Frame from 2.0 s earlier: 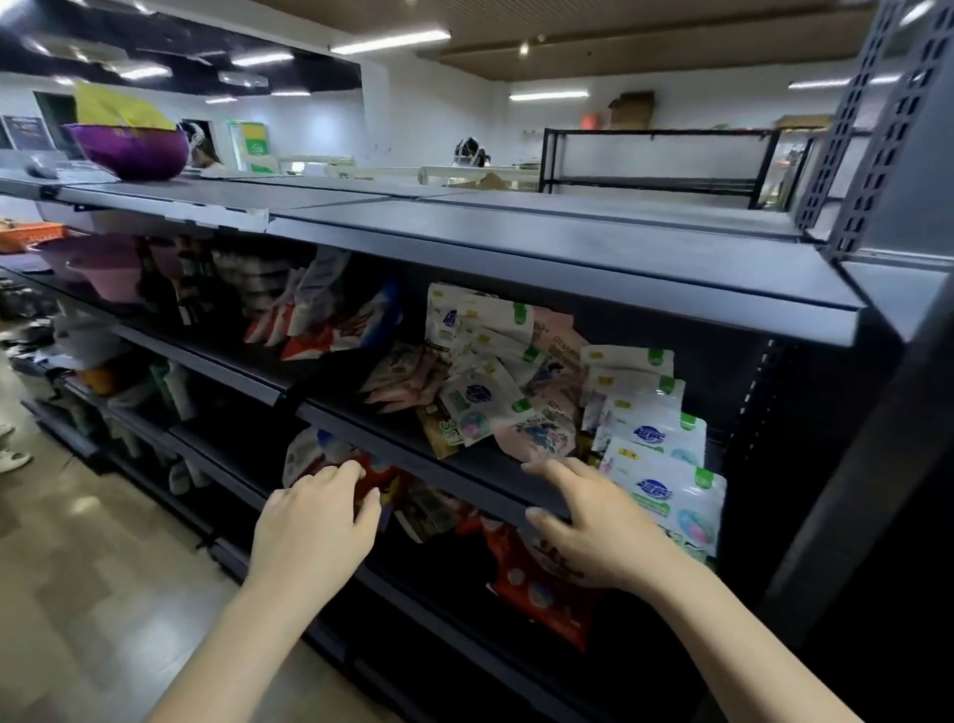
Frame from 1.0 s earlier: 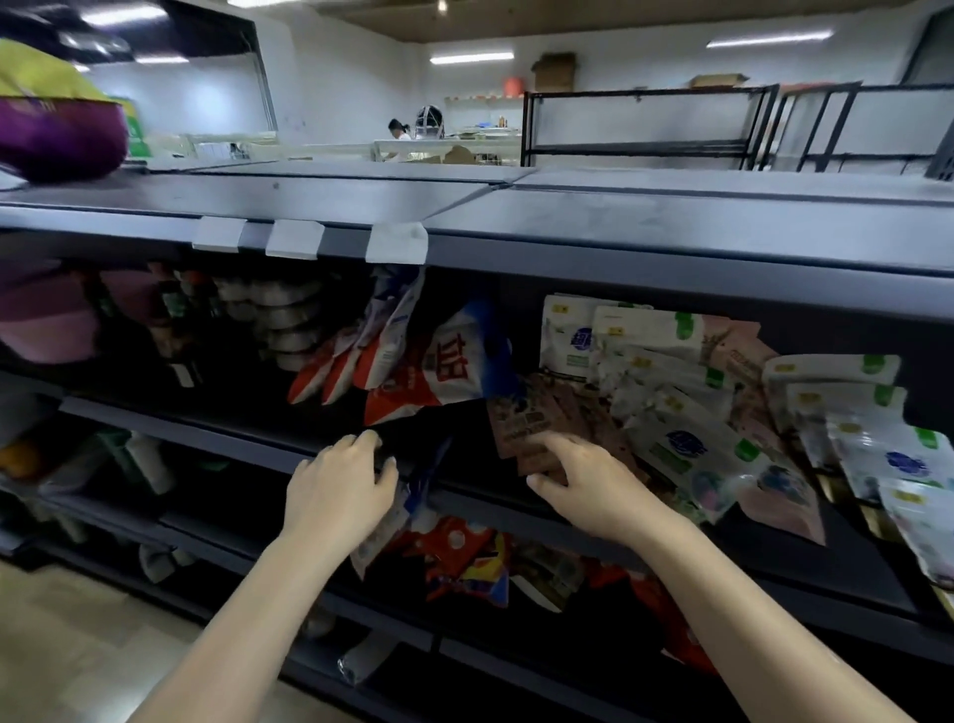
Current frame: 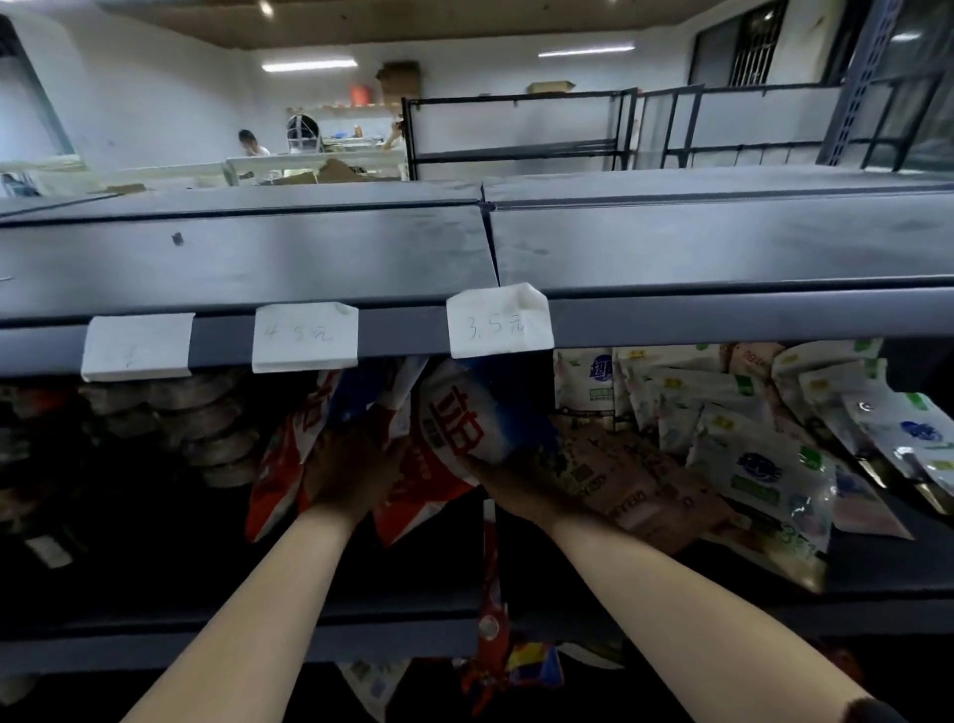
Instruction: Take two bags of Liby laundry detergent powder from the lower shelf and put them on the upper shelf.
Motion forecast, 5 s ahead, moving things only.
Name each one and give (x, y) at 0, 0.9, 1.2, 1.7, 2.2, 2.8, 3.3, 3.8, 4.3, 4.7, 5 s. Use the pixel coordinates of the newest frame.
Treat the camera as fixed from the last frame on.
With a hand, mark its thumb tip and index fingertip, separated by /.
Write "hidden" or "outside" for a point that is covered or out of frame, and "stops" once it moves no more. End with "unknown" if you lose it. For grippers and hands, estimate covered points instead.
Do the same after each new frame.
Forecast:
red, white and blue Liby powder bag: (455, 432) (581, 446) (666, 472) outside hidden hidden hidden hidden hidden hidden hidden
red, white and blue Liby powder bag: (400, 400) (424, 427) (455, 432) (601, 522) outside hidden hidden hidden hidden hidden outside
left hand: (401, 426)/(385, 393) (420, 486)/(404, 462) (448, 460)/(440, 449) (599, 566)/(593, 636) outside unknown
right hand: (453, 451)/(471, 452) (638, 388)/(636, 390) (745, 435)/(731, 492) outside unknown

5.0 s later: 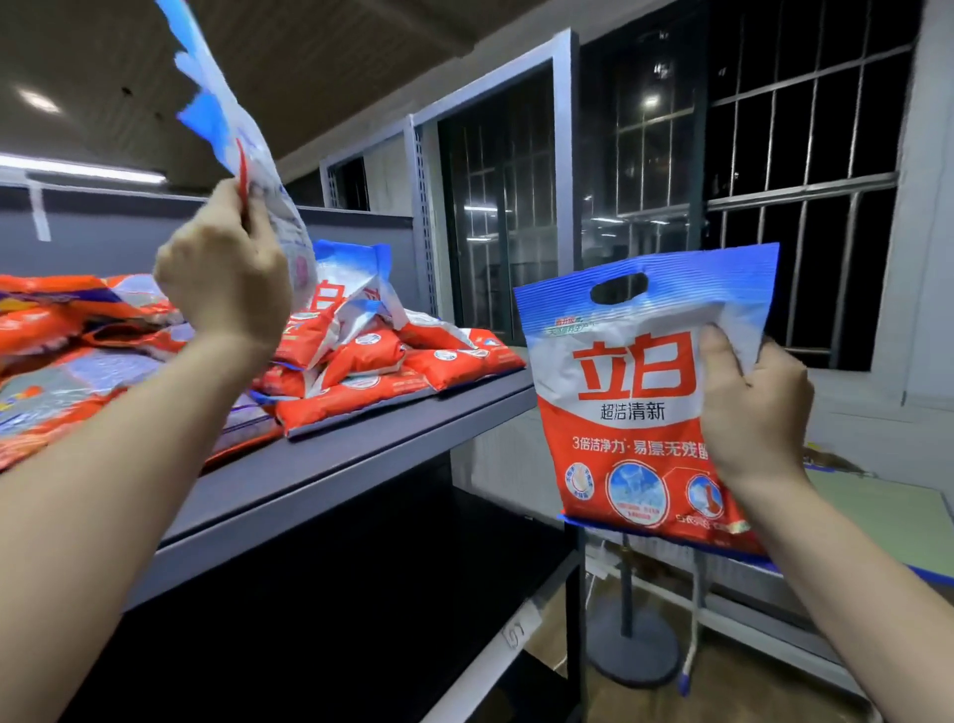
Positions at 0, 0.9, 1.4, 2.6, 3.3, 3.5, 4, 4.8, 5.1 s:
red, white and blue Liby powder bag: (644, 400) (436, 219) (408, 289) (458, 302) hidden hidden hidden hidden hidden
red, white and blue Liby powder bag: (256, 179) (299, 273) (299, 279) stops
left hand: (243, 185)/(239, 208) (325, 297)/(318, 274) (335, 313)/(319, 288) (270, 403)/(252, 412) unknown
right hand: (715, 321)/(694, 359) (446, 228)/(446, 220) (410, 317)/(392, 289) (411, 397)/(398, 370) outside outside unknown

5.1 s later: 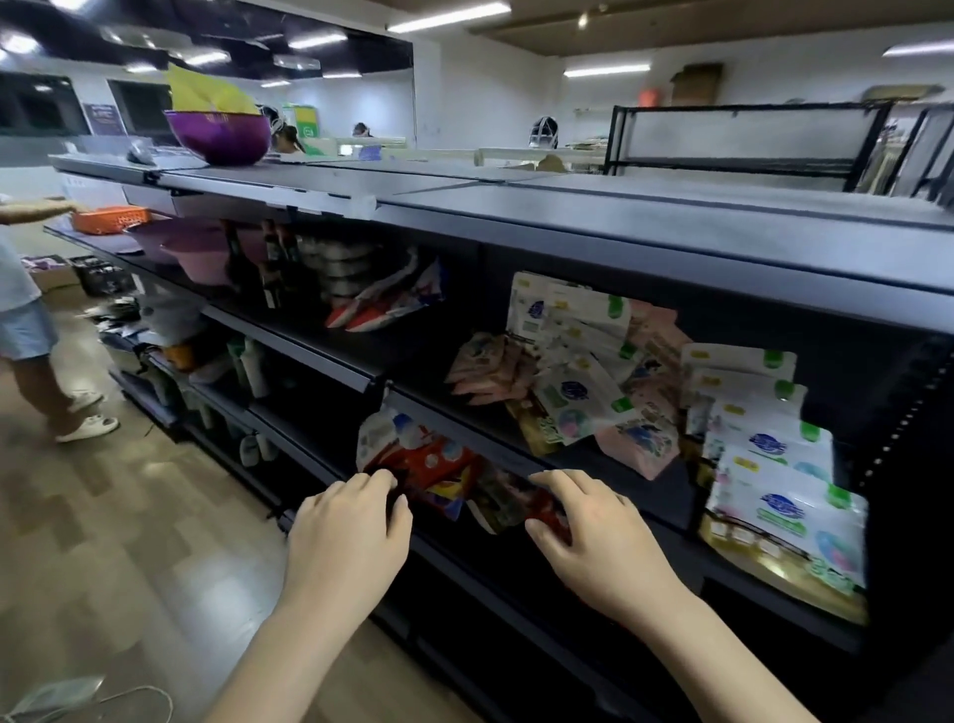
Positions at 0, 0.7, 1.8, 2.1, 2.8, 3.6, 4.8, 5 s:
red, white and blue Liby powder bag: (400, 301) (400, 301) (403, 296) (400, 306) (398, 310) (471, 517) hidden hidden
red, white and blue Liby powder bag: (367, 297) (367, 297) (364, 283) (373, 287) (351, 277) (436, 352) hidden hidden
left hand: (401, 489)/(397, 479) (305, 378)/(308, 374) (370, 296)/(375, 284) (369, 294)/(373, 291) (341, 269)/(345, 288) (399, 345)/(439, 375) unknown
right hand: (524, 512)/(523, 470) (387, 393)/(398, 369) (378, 292)/(411, 298) (401, 304)/(402, 318) (409, 304)/(396, 317) (403, 533)/(483, 577) unknown

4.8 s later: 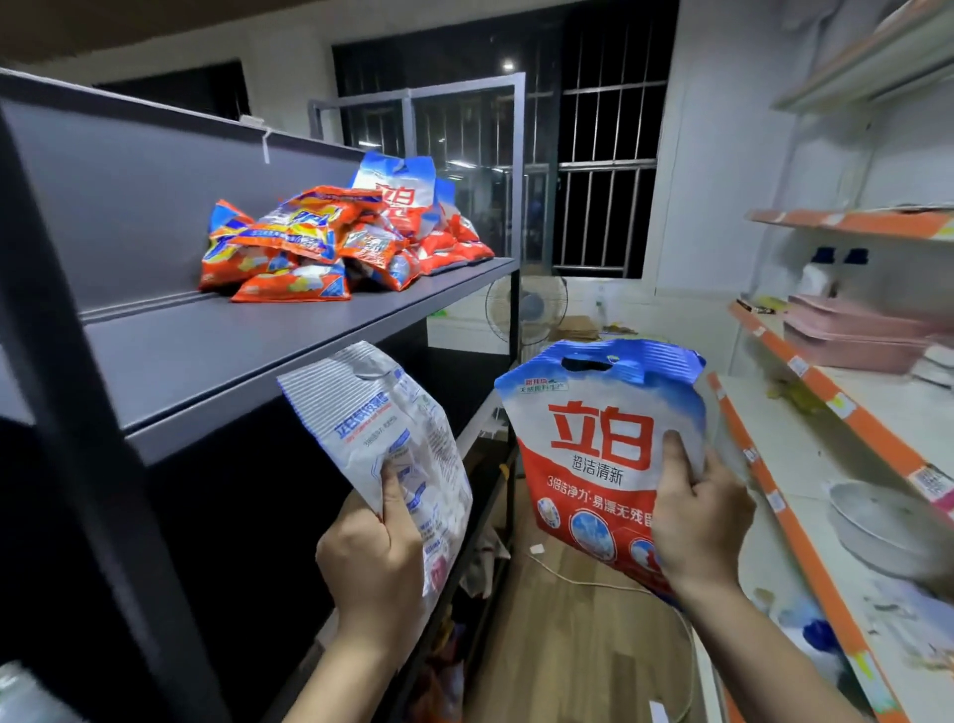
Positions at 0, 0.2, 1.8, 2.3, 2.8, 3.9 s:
red, white and blue Liby powder bag: (599, 455) (597, 413) hidden (526, 216) (450, 199) (470, 205)
red, white and blue Liby powder bag: (395, 455) (435, 391) hidden (447, 190) (424, 187) (440, 192)
left hand: (389, 465)/(407, 484) (423, 418)/(427, 420) unknown
right hand: (676, 434)/(660, 455) (660, 397)/(650, 416) unknown

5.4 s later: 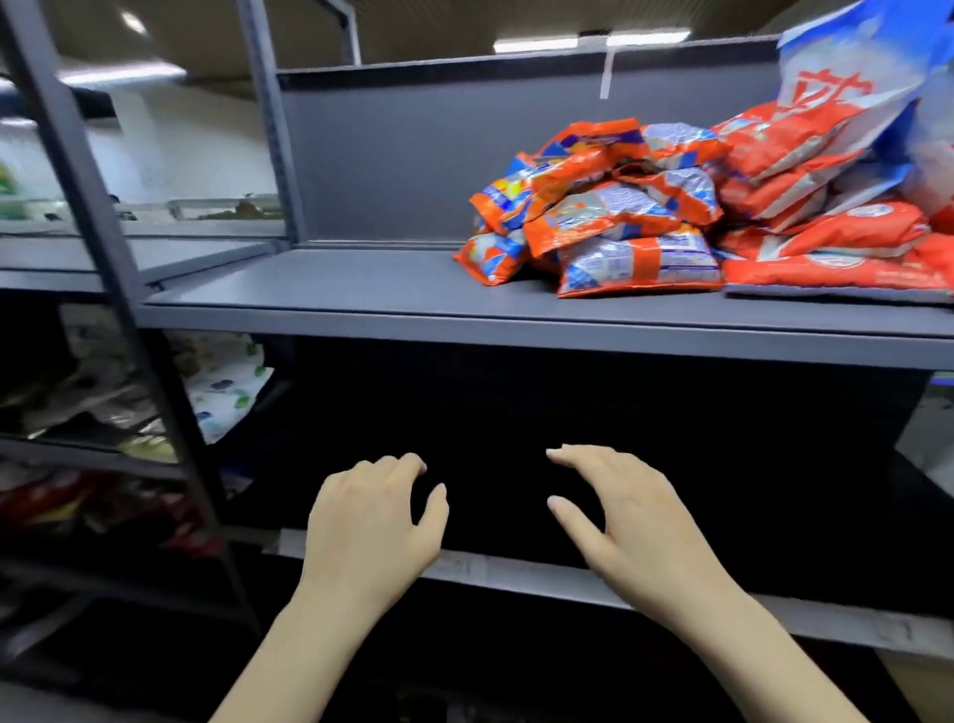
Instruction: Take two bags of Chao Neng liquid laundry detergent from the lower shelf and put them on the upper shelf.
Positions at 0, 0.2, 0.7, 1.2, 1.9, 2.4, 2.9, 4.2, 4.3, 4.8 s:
white and gold Chao Neng pouch: hidden hidden (78, 388) (78, 388) (78, 388) (78, 388) (93, 395) (21, 370) (20, 365) (99, 265)
white and gold Chao Neng pouch: hidden hidden (182, 423) (182, 423) (182, 423) (182, 423) (185, 424) (9, 378) outside (69, 272)
left hand: (441, 492)/(424, 484) (349, 530)/(332, 514) (171, 519)/(159, 507) (10, 484)/(6, 477) outside (39, 406)/(43, 403) (79, 399)/(80, 386) outside outside (2, 249)/(12, 257)
right hand: (549, 497)/(543, 448) (444, 518)/(438, 469) (248, 499)/(246, 467) (99, 476)/(100, 448) (64, 441)/(90, 420) (138, 427)/(168, 414) (164, 433)/(221, 419) (22, 387)/outside (1, 382)/outside (79, 282)/(70, 272)

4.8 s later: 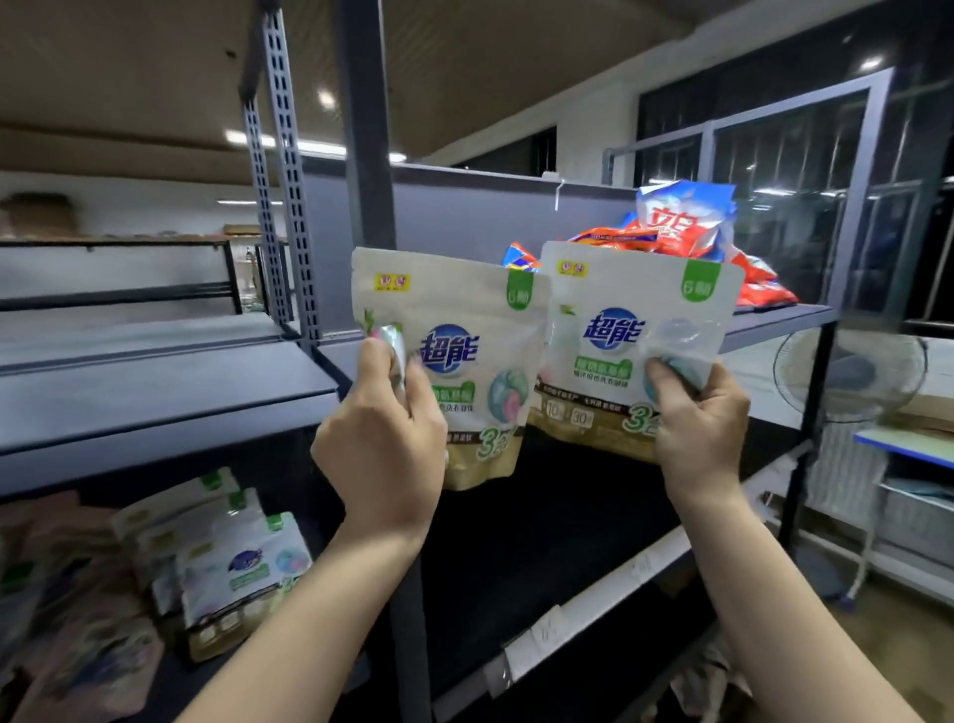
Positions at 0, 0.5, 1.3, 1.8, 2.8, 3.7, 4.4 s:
white and gold Chao Neng pouch: (452, 365) (470, 285) (397, 292) (412, 325) (392, 336) stops
white and gold Chao Neng pouch: (626, 350) (563, 276) (465, 331) stops
left hand: (412, 359)/(395, 371) (445, 274)/(442, 292) (383, 283)/(364, 286) (422, 325)/(406, 318) (517, 372)/(492, 367) (137, 719)/(114, 718) (166, 630)/(164, 640)
right hand: (651, 355)/(654, 346) (582, 279)/(580, 268) (479, 329)/(491, 322) (486, 326)/(482, 326) (563, 371)/(541, 343) (291, 671)/(292, 611) (283, 612)/(298, 585)

